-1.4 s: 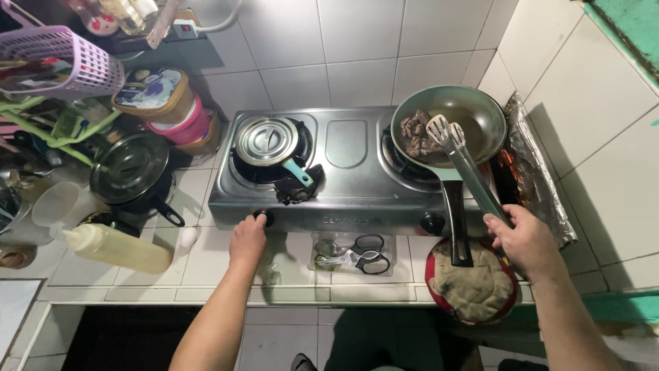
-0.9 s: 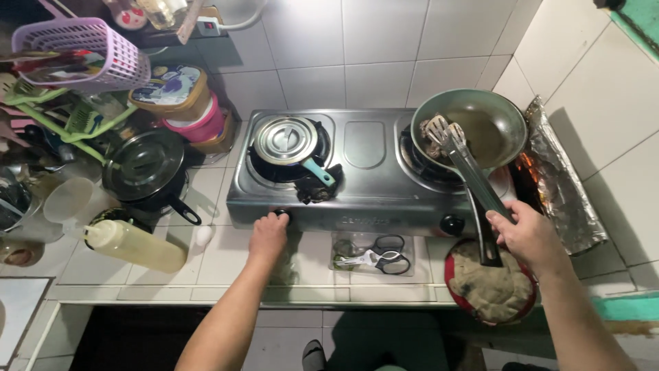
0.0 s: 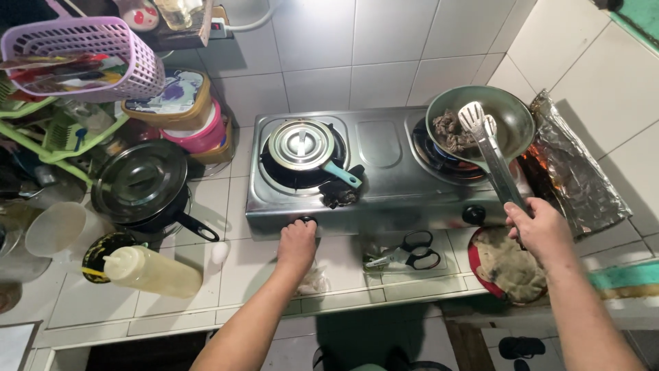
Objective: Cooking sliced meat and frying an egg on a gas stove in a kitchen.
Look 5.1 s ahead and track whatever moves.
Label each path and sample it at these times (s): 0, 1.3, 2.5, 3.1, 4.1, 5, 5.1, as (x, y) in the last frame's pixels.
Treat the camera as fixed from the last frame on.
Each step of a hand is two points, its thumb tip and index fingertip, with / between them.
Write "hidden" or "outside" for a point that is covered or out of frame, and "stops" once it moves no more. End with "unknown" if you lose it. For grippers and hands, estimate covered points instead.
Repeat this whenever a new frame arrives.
metal tongs with black grips: (494, 160) (516, 154) (510, 152) (546, 156) (564, 147) (577, 152) (574, 149)
sliced meat: (450, 131) (454, 130) (463, 121) (476, 126) (493, 132) (500, 139) (500, 139)
left hand: (307, 234)/(309, 231) (415, 215)/(411, 202) (411, 219)/(410, 195) stops
right hand: (507, 206)/(512, 212) (547, 181)/(552, 182) (543, 180)/(545, 175) (571, 186)/(580, 175) (601, 180)/(605, 172) (616, 184)/(622, 178) (613, 181)/(620, 176)

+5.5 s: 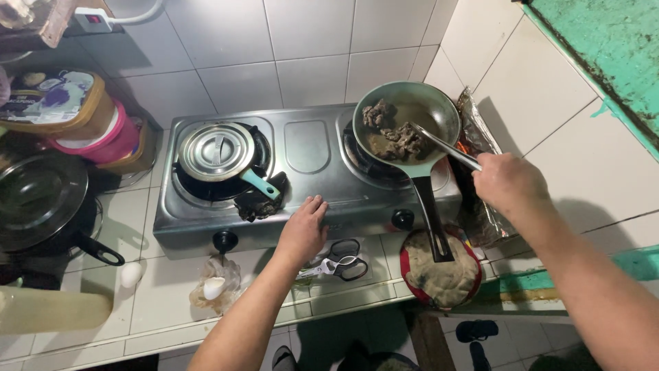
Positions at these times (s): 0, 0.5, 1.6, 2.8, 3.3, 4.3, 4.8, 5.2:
metal tongs with black grips: (449, 147) (482, 133) (430, 162) (474, 138) (488, 123) (454, 148) (471, 140) (474, 139)
sliced meat: (399, 139) (412, 127) (390, 141) (397, 132) (397, 126) (393, 137) (398, 131) (397, 130)
right hand: (478, 173)/(486, 171) (515, 168)/(523, 154) (470, 185)/(481, 185) (519, 173)/(526, 159) (530, 166)/(541, 149) (484, 177)/(490, 177) (508, 176)/(522, 159) (509, 175)/(525, 159)

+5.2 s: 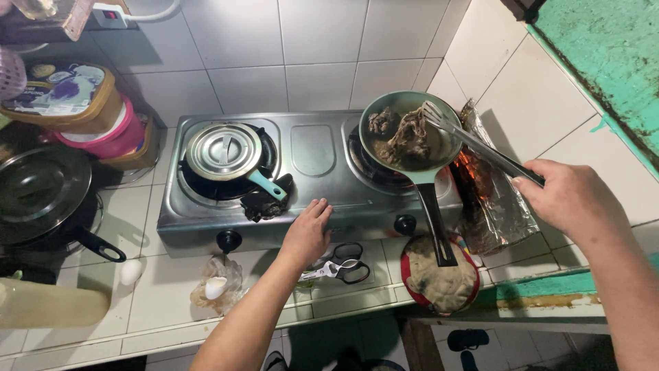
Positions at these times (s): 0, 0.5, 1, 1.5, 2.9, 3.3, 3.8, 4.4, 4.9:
metal tongs with black grips: (481, 146) (497, 136) (503, 131) (502, 135) (465, 162) (499, 144) (523, 125) (505, 134) (455, 161)
sliced meat: (408, 135) (417, 127) (423, 120) (419, 125) (405, 147) (423, 130) (443, 111) (430, 123) (397, 150)
right hand: (515, 182)/(529, 167) (533, 174)/(549, 160) (541, 171)/(554, 157) (538, 174)/(555, 159) (490, 192)/(497, 185) (528, 180)/(542, 167) (555, 169)/(569, 162) (536, 177)/(549, 165) (485, 193)/(490, 184)

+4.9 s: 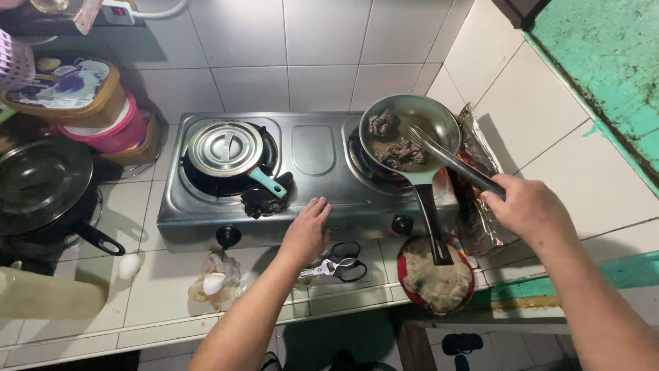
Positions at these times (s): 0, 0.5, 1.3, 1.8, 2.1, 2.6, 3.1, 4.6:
metal tongs with black grips: (456, 163) (446, 167) (453, 171) (471, 159) (464, 166) (438, 165) (413, 146) (427, 146)
right hand: (484, 195)/(490, 187) (465, 194)/(472, 186) (483, 201)/(490, 188) (503, 195)/(509, 188) (490, 199)/(502, 186) (465, 195)/(471, 187) (441, 176)/(450, 171) (449, 175)/(458, 171)

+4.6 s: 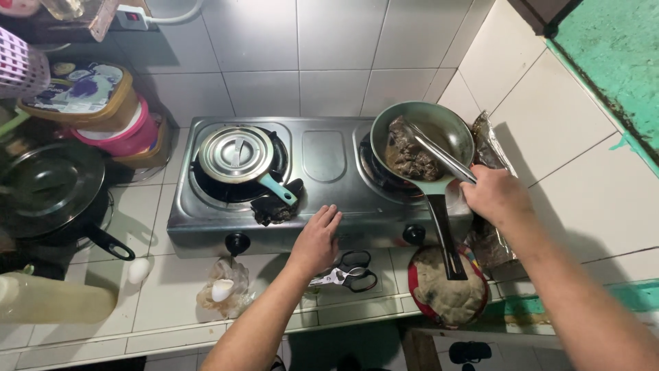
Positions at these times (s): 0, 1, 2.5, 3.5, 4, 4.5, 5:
metal tongs with black grips: (441, 154) (434, 162) (445, 159) (427, 163) (437, 147) (441, 151) (452, 152)
right hand: (464, 185)/(473, 181) (454, 191)/(458, 177) (466, 190)/(467, 183) (452, 193)/(461, 185) (457, 177)/(465, 167) (460, 170)/(462, 167) (469, 194)/(481, 179)

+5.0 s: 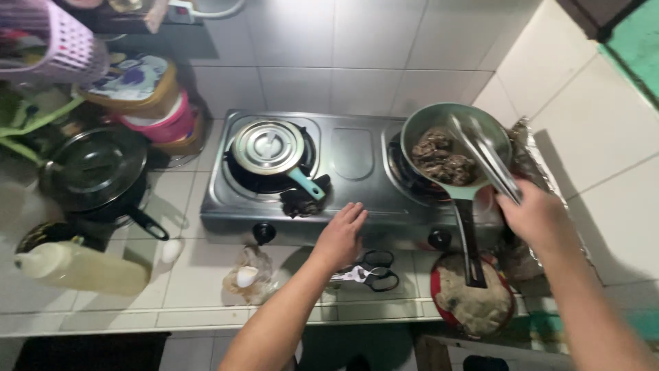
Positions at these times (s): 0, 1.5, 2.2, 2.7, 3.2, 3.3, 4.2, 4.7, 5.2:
metal tongs with black grips: (486, 158) (375, 182) (384, 203) (397, 209) (385, 208) (370, 207) (281, 205) (270, 248) outside
small egg pan with teal handle: (272, 158) (263, 148) (267, 145) (275, 147) (263, 136) (261, 142) (197, 200) (173, 302) outside
left hand: (356, 239)/(363, 211) (318, 206)/(314, 188) (322, 188)/(316, 185) (319, 176)/(324, 181) (264, 185)/(266, 196) (248, 194)/(251, 205) (155, 276)/(158, 284) outside outside
right hand: (500, 202)/(514, 189) (390, 193)/(383, 201) (406, 221)/(398, 235) (415, 238)/(407, 248) (409, 249)/(402, 254) (399, 243)/(390, 247) (329, 210)/(336, 222) (314, 235)/(323, 245) outside

